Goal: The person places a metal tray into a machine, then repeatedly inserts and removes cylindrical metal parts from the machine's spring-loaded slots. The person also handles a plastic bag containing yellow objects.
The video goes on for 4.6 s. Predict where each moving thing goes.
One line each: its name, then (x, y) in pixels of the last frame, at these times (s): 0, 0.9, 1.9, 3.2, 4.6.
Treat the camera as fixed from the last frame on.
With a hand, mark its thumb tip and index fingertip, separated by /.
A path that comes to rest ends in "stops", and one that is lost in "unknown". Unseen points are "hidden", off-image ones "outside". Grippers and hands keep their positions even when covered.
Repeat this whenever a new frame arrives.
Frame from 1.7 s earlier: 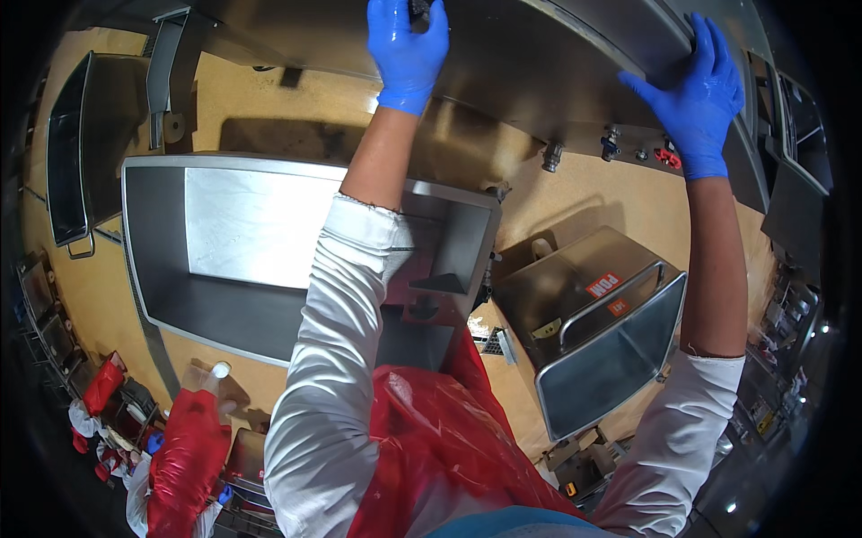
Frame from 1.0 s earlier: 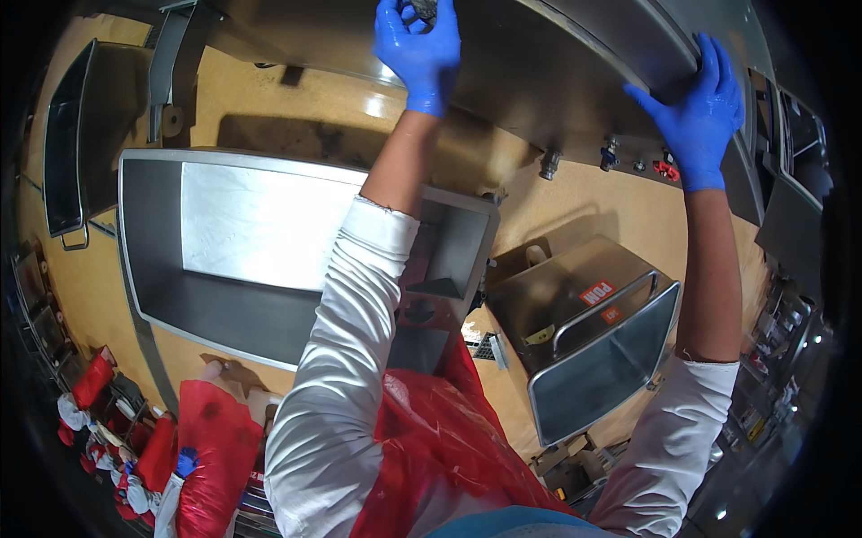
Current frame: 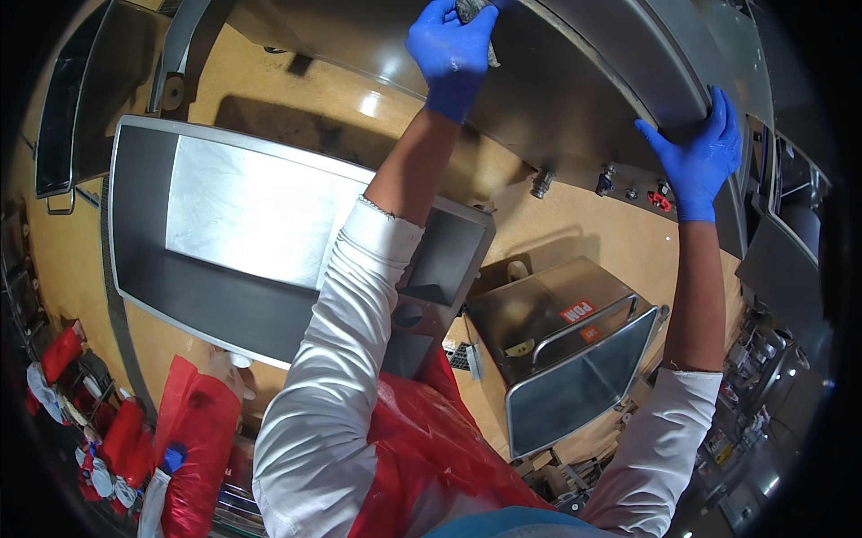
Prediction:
cylindrical metal knob: (471, 11) (483, 12) outside stops
left hand: (497, 9)/(480, 1) (495, 12)/(479, 4) (484, 32)/outside (348, 425)/(352, 424) (221, 409)/(222, 407)
right hand: (647, 117)/(713, 86) (649, 113)/(713, 86) (657, 114)/(708, 87) (397, 378)/(393, 350) (169, 334)/(169, 318)

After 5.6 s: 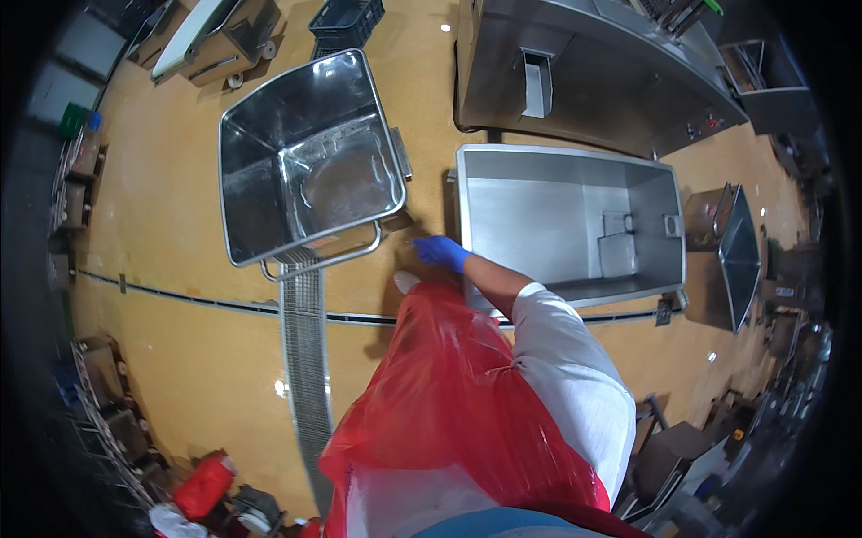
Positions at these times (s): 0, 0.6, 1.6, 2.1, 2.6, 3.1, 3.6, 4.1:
square steel wheeled cart: (310, 161) (318, 166) (278, 72) outside stops
left hand: (356, 410)/(358, 411) (249, 277)/(241, 279) (309, 151)/(302, 146) (389, 19)/(390, 17) outside outside outside outside
right hand: (413, 240)/(413, 249) (401, 226)/(405, 227) (379, 41)/(381, 44) outside outside outside outside outside

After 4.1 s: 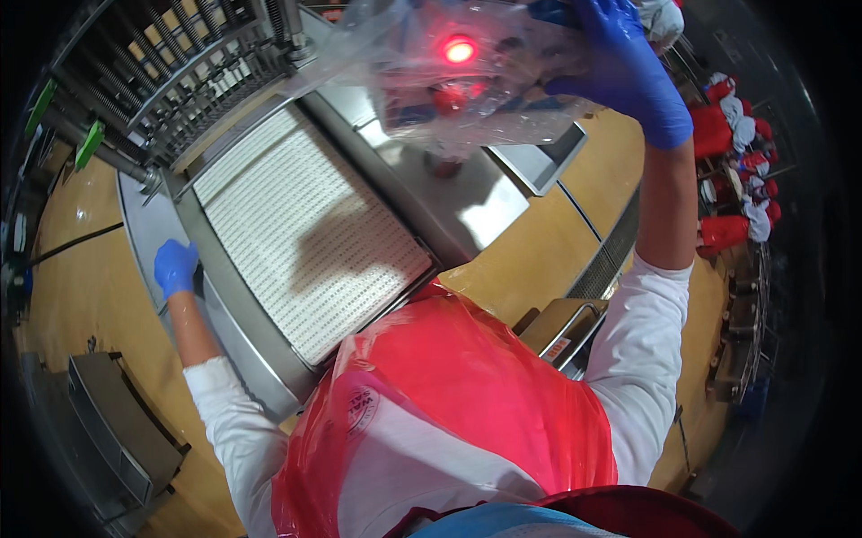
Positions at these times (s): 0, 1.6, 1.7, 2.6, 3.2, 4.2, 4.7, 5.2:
plastic-covered control panel with red light: (478, 67) (472, 51) stops

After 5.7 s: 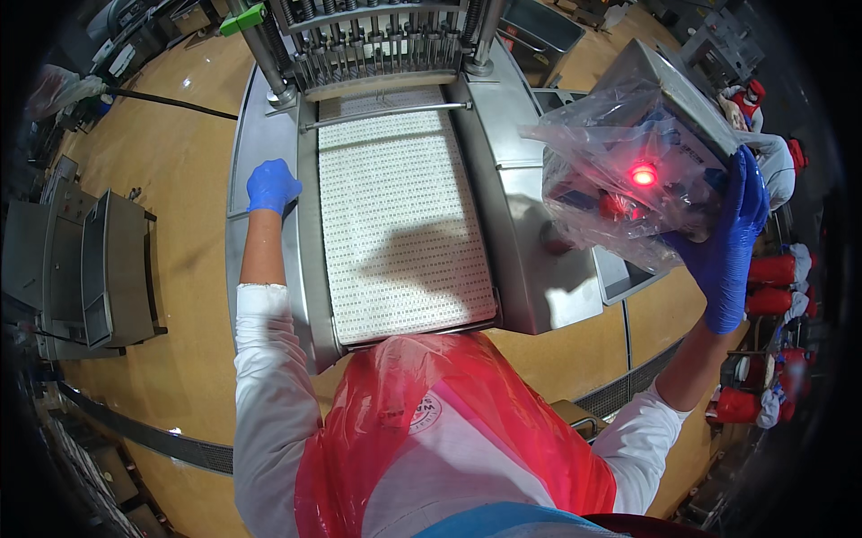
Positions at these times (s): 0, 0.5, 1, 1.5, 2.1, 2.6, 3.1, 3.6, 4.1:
plastic-covered control panel with red light: (642, 165) (643, 166) (643, 167) (636, 182) (637, 199) (643, 163) (641, 145) (661, 180) (661, 180)
right hand: (676, 227)/(736, 149) (680, 223)/(738, 149) (678, 236)/(738, 151) (663, 211)/(740, 157) (667, 211)/(742, 152) (672, 202)/(733, 139) (680, 206)/(733, 137) (467, 293)/(498, 236) (285, 272)/(330, 275)

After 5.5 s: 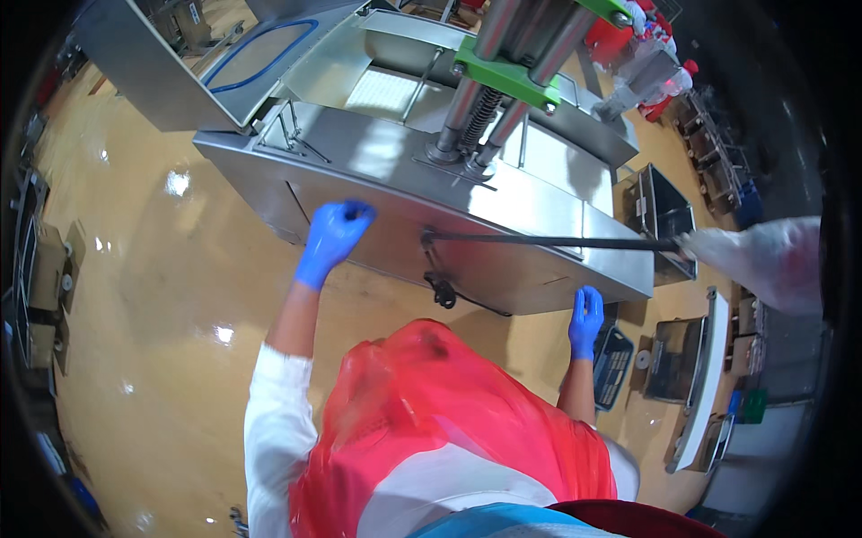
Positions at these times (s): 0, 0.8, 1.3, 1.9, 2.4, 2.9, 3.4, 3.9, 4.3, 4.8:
small metal tool: hidden (461, 43) (461, 43) (461, 43) (461, 43) (461, 43) (461, 43) (448, 36) (478, 63) (487, 83)
left hand: (368, 218)/(360, 219) (476, 101)/(478, 91) (490, 100)/(486, 98) (490, 92)/(489, 91) (491, 92)/(488, 92) (481, 106)/(474, 103) (481, 70)/(474, 66) (450, 32)/(451, 34) (478, 62)/(476, 48) (481, 83)/(482, 67)
right hand: (582, 289)/(583, 289) (505, 318)/(497, 323) (465, 343)/(465, 344) (452, 253)/(456, 249) (426, 190)/(441, 187) (430, 183)/(443, 180) stops

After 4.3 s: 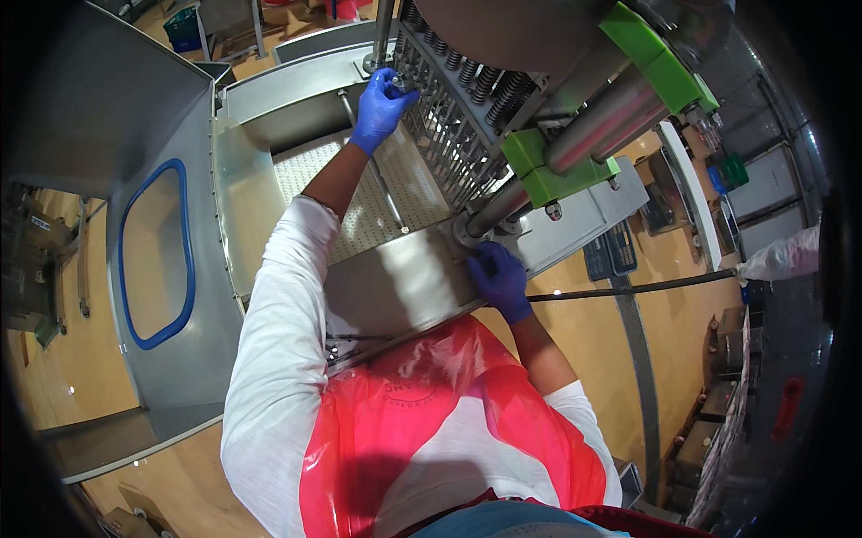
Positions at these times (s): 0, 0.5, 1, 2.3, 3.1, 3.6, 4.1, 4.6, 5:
small metal tool: (397, 85) (418, 100) (428, 101) hidden hidden hidden hidden hidden hidden
left hand: (418, 94)/(399, 75) (431, 114)/(416, 91) (437, 111)/(425, 86) (440, 115)/(431, 111) (438, 115)/(429, 116) (438, 115)/(430, 111) (439, 116)/(428, 114) (433, 100)/(434, 101) (436, 98)/(433, 99)

